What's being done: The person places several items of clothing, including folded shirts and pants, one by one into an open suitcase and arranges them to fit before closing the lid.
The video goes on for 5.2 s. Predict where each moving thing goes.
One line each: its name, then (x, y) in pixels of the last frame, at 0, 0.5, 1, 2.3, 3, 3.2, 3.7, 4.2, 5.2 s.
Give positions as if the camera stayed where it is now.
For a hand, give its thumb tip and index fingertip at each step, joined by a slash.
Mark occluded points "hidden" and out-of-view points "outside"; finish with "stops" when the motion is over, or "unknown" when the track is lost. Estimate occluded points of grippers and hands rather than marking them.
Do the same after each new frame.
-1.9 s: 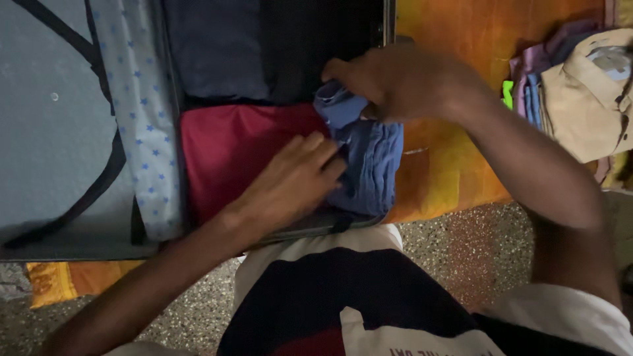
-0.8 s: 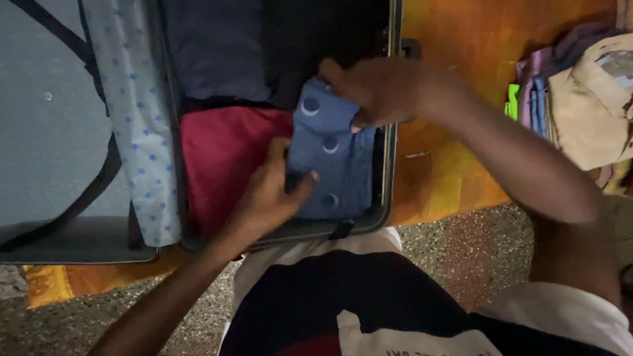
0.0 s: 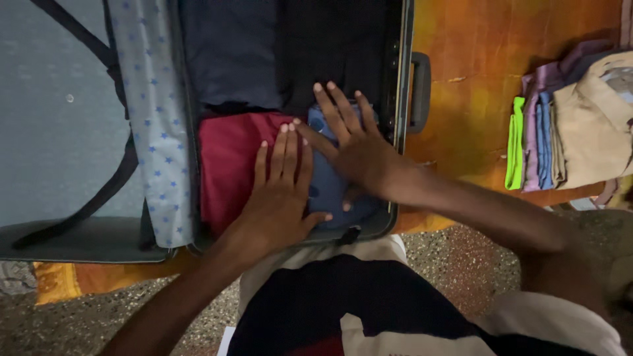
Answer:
folded beige and blue shirt stack: (595, 124) (595, 124) (595, 124) outside outside outside outside outside (286, 4)
left hand: (330, 217)/(306, 143) (328, 221)/(307, 138) (397, 163)/(422, 115) (583, 167)/(571, 151) (590, 163)/(574, 151) (594, 165)/(576, 154) (628, 165)/(591, 154) outside/(517, 17) (196, 19)/outside
right hand: (345, 208)/(296, 122) (345, 200)/(306, 127) (485, 148)/(503, 113) outside outside outside outside outside outside

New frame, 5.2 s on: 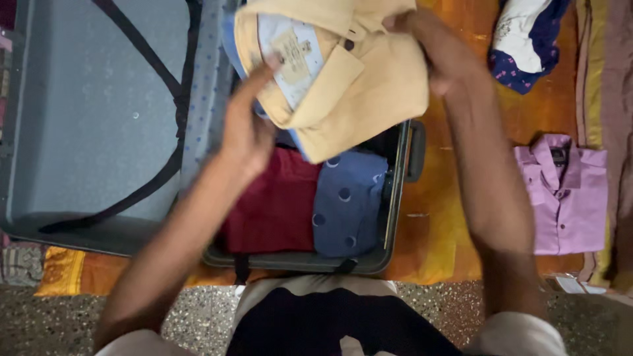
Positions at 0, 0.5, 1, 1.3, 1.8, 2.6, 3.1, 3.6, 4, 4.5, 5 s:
folded beige and blue shirt stack: (331, 67) (332, 76) (318, 77) (318, 74) (305, 65) (317, 65) (316, 70) (321, 74) (320, 73) (343, 79) (454, 117)
left hand: (268, 69)/(286, 57) (355, 153)/(355, 133) (330, 137)/(333, 126) (315, 126)/(323, 113) (301, 123)/(304, 109) (322, 123)/(329, 109) (324, 142)/(324, 124) (313, 103)/(315, 45) (318, 108)/(316, 46) (331, 114)/(338, 54) (532, 216)/(558, 200)
right hand: (395, 21)/(385, 19) (347, 49)/(323, 23) (327, 50)/outside (325, 48)/outside (320, 33)/outside (339, 25)/outside (326, 42)/(300, 4) (335, 103)/(334, 45) (316, 110)/(322, 42) (331, 122)/(343, 60) (597, 269)/(620, 259)

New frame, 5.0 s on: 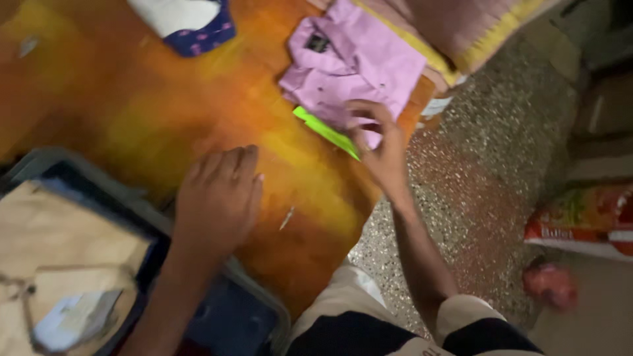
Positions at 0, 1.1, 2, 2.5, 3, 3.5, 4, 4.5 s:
folded lilac collared shirt: (354, 71) (348, 78) (342, 69) (336, 96) (296, 51) (284, 86) (296, 94) (304, 92)
left hand: (259, 180)/(252, 152) (326, 138)/(336, 106) (305, 102)/(303, 74) (294, 119)/(305, 99) (247, 83)/(254, 59) (240, 116)/(251, 94) (283, 163)/(286, 156) (283, 159)/(281, 133)
right hand: (352, 128)/(349, 107) (389, 83)/(382, 81) (370, 82)/(357, 73) (383, 93)/(382, 73) (328, 59)/(336, 32) (334, 88)/(309, 31) (340, 85)/(335, 76) (354, 98)/(372, 80)

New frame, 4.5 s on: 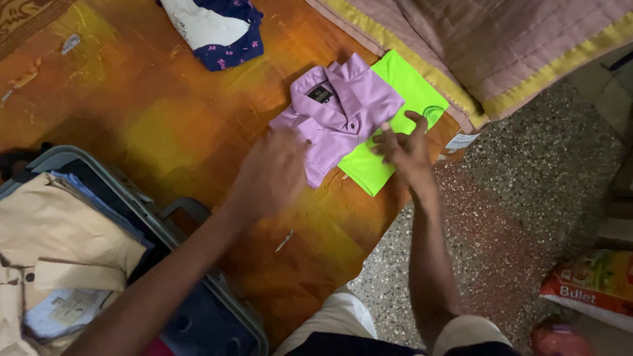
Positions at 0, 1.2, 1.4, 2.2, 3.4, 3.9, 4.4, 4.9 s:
folded lilac collared shirt: (336, 117) (150, 117) (53, 189) (28, 255) (14, 257) (66, 229) stops
neon green T-shirt: (399, 119) (399, 119) (399, 119) (399, 119) (399, 119) (399, 119) (383, 114) (360, 117)
left hand: (305, 182)/(307, 157) (125, 266)/(138, 203) (112, 301)/(117, 240) outside outside (299, 220)/(325, 197) (369, 178)/(369, 171) (332, 180)/(332, 168)
right hand: (385, 129)/(406, 114) (133, 117)/(117, 99) outside outside (71, 272)/outside (425, 140)/(441, 126) (425, 110)/(423, 110) (404, 83)/(389, 78)

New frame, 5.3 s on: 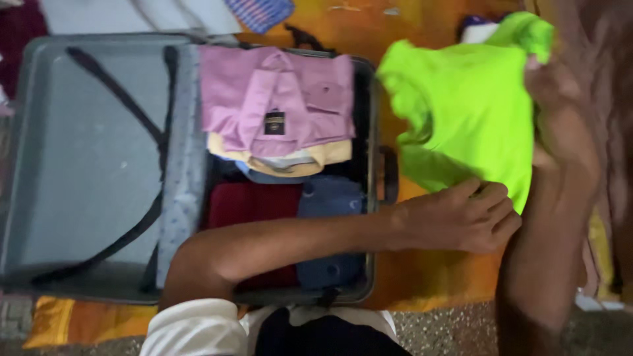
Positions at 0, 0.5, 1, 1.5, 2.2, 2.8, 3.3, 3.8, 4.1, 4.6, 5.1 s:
neon green T-shirt: (467, 114) (281, 108) (288, 110) (295, 93) (287, 95) (288, 96) (294, 100) stops
navy and white floral garment: (480, 29) (480, 29) (480, 29) (480, 29) (480, 29) (480, 29) (498, 54) (489, 56) (481, 68) (489, 115) (343, 208)
left hand: (495, 213)/(485, 214) (352, 138)/(355, 126) (250, 59)/(251, 43) (239, 43)/(226, 27) (294, 91)/(280, 34) (309, 98)/(309, 51) (403, 103)/(414, 79) (470, 14)/(457, 18) (469, 20)/(458, 34) (429, 65)/(422, 71) (313, 171)/(320, 172)
right hand: (530, 67)/(509, 59) (265, 68)/(256, 58) (348, 101)/(355, 79) (352, 51)/(364, 41) (294, 89)/(293, 42) (385, 93)/(404, 57) (462, 87)/(493, 61) (477, 87)/(492, 61) (479, 94)/(492, 68) (463, 139)/(489, 126) (342, 265)/(325, 249)

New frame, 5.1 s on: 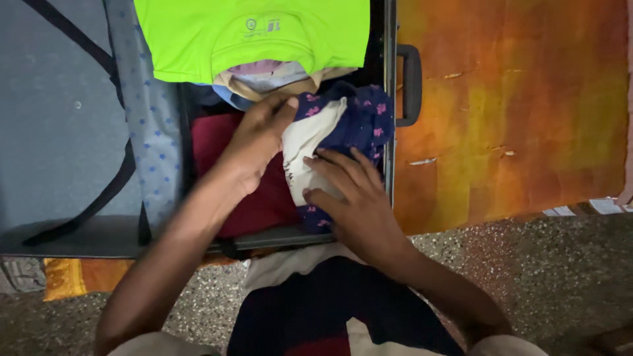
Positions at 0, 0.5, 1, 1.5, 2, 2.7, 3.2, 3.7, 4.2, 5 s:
navy and white floral garment: (334, 148) (329, 168) (341, 163) (337, 160) (319, 155) stops
gray hard-shell suitcase: (183, 124) (183, 124) (183, 124) (183, 124) (183, 124) (121, 97) (84, 79) (117, 43) (109, 43) (430, 83)
left hand: (297, 103)/(308, 103) (321, 151)/(291, 99) (353, 205)/(337, 131) (346, 199)/(330, 121) (154, 202)/(142, 194) (46, 210)/(12, 204) (2, 244)/outside (78, 208)/outside (65, 165)/(6, 155) outside
right hand: (329, 215)/(309, 198) (334, 215)/(340, 160) (340, 213)/(338, 109) (345, 186)/(334, 97) (375, 138)/(354, 60) (406, 77)/(419, 49) (410, 77)/(409, 61) (407, 73)/(398, 62) (401, 74)/(396, 54) (507, 217)/(525, 192)

